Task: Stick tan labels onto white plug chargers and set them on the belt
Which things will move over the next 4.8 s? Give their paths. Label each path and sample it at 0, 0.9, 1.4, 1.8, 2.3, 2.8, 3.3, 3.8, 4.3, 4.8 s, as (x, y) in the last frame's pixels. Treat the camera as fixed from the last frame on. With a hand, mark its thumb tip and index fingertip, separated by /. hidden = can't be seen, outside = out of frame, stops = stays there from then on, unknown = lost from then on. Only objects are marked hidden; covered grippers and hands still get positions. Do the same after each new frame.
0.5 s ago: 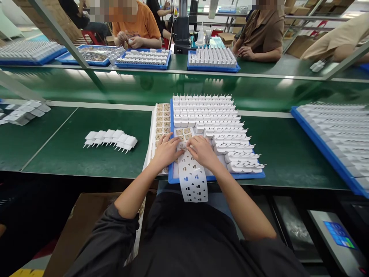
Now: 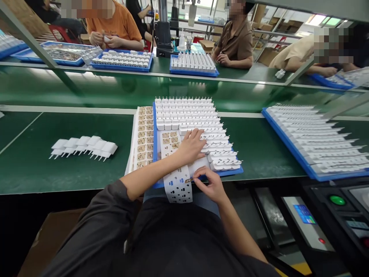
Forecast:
white plug charger: hidden (182, 169) (180, 174) (180, 173) (180, 174) (178, 171) (180, 172) (178, 170) (172, 172) (143, 159)
tan label: (189, 179) (184, 184) (184, 175) (183, 175) (181, 176) (180, 174) (181, 178) (178, 173) (174, 173) (189, 160)
left hand: (203, 152)/(203, 144) (179, 178)/(179, 161) (182, 181)/(182, 166) (182, 181)/(182, 166) (182, 180)/(182, 166) (182, 180)/(177, 169) (182, 178)/(181, 175) (180, 180)/(176, 168) (176, 179)/(172, 168) (149, 161)/(144, 152)
right hand: (195, 178)/(195, 179) (190, 179)/(190, 180) (190, 170)/(191, 170) (189, 169)/(190, 170) (186, 170)/(187, 172) (184, 175)/(185, 167) (184, 172)/(186, 171) (185, 175)/(184, 177) (180, 169)/(177, 170) (195, 159)/(191, 157)

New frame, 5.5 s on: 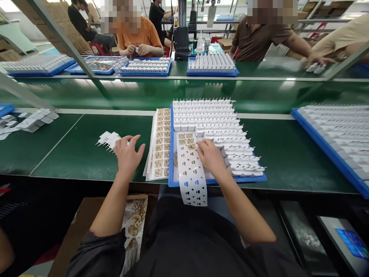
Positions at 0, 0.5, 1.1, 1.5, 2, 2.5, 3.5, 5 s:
white plug charger: (208, 136) (208, 136) (208, 136) (205, 147) (200, 162) (195, 173) stops
tan label: hidden hidden (198, 160) (202, 165) (200, 177) (200, 184) (195, 177) (194, 178)
left hand: (145, 144)/(142, 137) (188, 151)/(192, 145) (188, 146)/(192, 143) (211, 141)/(212, 135) (193, 159)/(196, 157) (193, 181)/(194, 165) (195, 183)/(196, 167) (194, 183)/(192, 173)
right hand: (198, 149)/(193, 146) (195, 147)/(193, 147) (204, 159)/(203, 161) (210, 165)/(208, 165) (207, 175)/(208, 175) (205, 178)/(205, 180) (200, 172)/(203, 173) (199, 176)/(196, 172)

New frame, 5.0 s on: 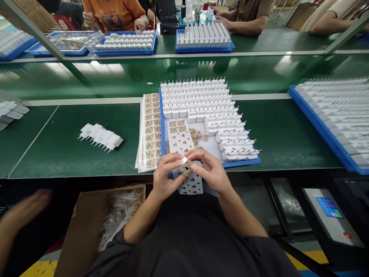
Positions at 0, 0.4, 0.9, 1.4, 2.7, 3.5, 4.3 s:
white plug charger: (184, 165) (186, 166) (185, 169) (186, 169) (123, 143) (111, 133) (111, 133)
tan label: (186, 168) (187, 169) (188, 174) (188, 173) (199, 149) hidden hidden
white label backing strip: (183, 152) (183, 152) (183, 152) (183, 152) (183, 152) (183, 152) (186, 160)
left hand: (187, 172)/(183, 163) (188, 174)/(185, 163) (186, 173)/(186, 170) (187, 173)/(186, 170) (128, 143)/(122, 135) (165, 132)/(166, 126) (181, 133)/(183, 125)
right hand: (190, 165)/(188, 161) (192, 163)/(191, 164) (191, 169)/(189, 166) (192, 167)/(190, 166) (201, 147)/(199, 146) (191, 133)/(186, 130) (186, 126)/(185, 127)

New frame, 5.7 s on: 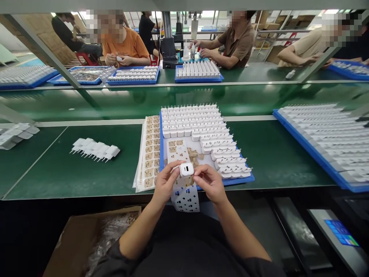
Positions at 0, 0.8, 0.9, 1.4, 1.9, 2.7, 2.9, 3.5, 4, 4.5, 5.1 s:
white plug charger: (186, 169) (186, 178) (185, 178) (185, 179) (184, 178) (182, 176) (182, 175) (184, 178) (170, 172) (122, 153) (120, 152)
tan label: (188, 180) (188, 180) (188, 180) (186, 179) (186, 180) (183, 179) (185, 183) (186, 182) (194, 168) hidden hidden
left hand: (179, 169)/(183, 164) (185, 187)/(184, 171) (185, 187)/(184, 171) (185, 187)/(184, 172) (184, 187)/(184, 172) (184, 184)/(179, 180) (185, 184)/(182, 184) (185, 186)/(182, 181) (170, 179)/(165, 167) (127, 152)/(124, 147) (141, 144)/(140, 139)
right hand: (195, 177)/(196, 177) (194, 174)/(194, 174) (194, 174)/(193, 174) (193, 175)/(193, 175) (189, 174)/(191, 175) (187, 177)/(187, 174) (186, 177)/(188, 175) (189, 178)/(187, 174) (196, 166)/(194, 164) (193, 163)/(190, 159) (187, 149)/(182, 146)

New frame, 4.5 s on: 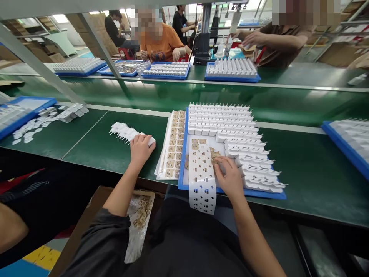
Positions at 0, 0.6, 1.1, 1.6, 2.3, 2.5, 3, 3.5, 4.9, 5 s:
tan label: hidden hidden hidden hidden hidden hidden (201, 142) (210, 162) (211, 169) (211, 169)
white label backing strip: (202, 174) (202, 174) (202, 172) (202, 173) (203, 172) (205, 172) (206, 172) (206, 176) (211, 169) (211, 169)
left hand: (154, 142)/(152, 136) (168, 136)/(166, 132) (199, 146)/(200, 140) (200, 146)/(201, 138) (199, 146)/(202, 137) (199, 147)/(202, 136) (199, 147)/(202, 135) (201, 145)/(204, 136) (222, 140)/(225, 133) (222, 140)/(226, 135)
right hand: (217, 165)/(214, 161) (212, 150)/(207, 146) (207, 142)/(206, 138) (207, 141)/(207, 139) (207, 141)/(206, 139) (207, 140)/(205, 139) (206, 141)/(203, 141) (217, 163)/(215, 164) (218, 169)/(217, 170) (218, 169)/(216, 171)

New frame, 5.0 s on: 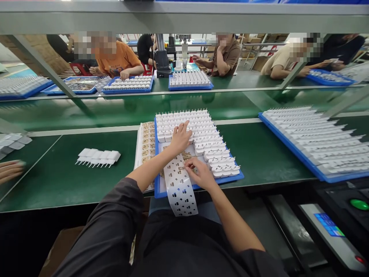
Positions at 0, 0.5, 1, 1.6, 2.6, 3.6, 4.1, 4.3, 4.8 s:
white plug charger: hidden (180, 156) (180, 175) (177, 179) (177, 180) (177, 179) (176, 178) (173, 177) (126, 159)
tan label: (181, 169) (188, 168) (183, 184) (180, 179) (178, 180) (178, 182) (176, 178) (187, 186) hidden
left hand: (189, 141)/(191, 136) (178, 156)/(173, 150) (178, 183)/(177, 169) (181, 187)/(178, 170) (180, 188)/(177, 172) (181, 186)/(176, 177) (179, 186)/(174, 173) (176, 183)/(171, 170) (130, 160)/(126, 152)
right hand: (187, 167)/(186, 169) (192, 168)/(192, 169) (187, 180)/(188, 181) (184, 175)/(185, 175) (182, 173)/(184, 174) (180, 176)/(180, 175) (179, 175)/(178, 177) (187, 175)/(186, 176) (190, 162)/(187, 160)

